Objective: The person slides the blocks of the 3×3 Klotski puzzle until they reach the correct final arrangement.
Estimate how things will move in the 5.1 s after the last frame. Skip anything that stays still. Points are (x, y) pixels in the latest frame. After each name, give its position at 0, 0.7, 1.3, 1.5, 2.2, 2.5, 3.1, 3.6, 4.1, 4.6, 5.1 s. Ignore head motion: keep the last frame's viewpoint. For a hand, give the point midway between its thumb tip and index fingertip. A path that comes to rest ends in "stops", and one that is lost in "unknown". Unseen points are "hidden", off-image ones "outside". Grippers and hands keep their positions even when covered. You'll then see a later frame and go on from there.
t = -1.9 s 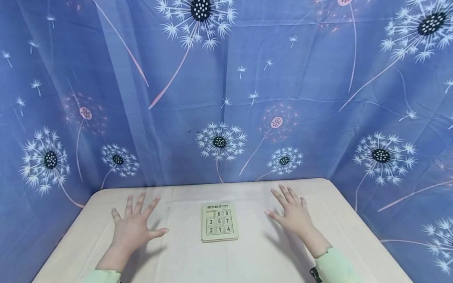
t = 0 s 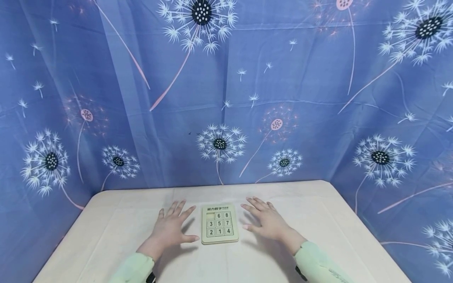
left hand: (198, 222) (207, 224) (210, 225) stops
right hand: (245, 214) (237, 216) (231, 220) (230, 221) unknown

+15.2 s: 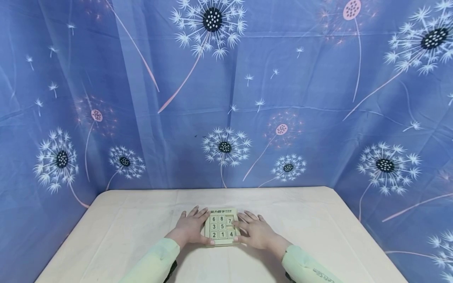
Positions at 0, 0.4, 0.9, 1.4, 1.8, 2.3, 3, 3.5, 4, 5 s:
right hand: (235, 230) (235, 228) (235, 227) (235, 226) (235, 226) (237, 233) (237, 242) (237, 245) (236, 246) (236, 242)

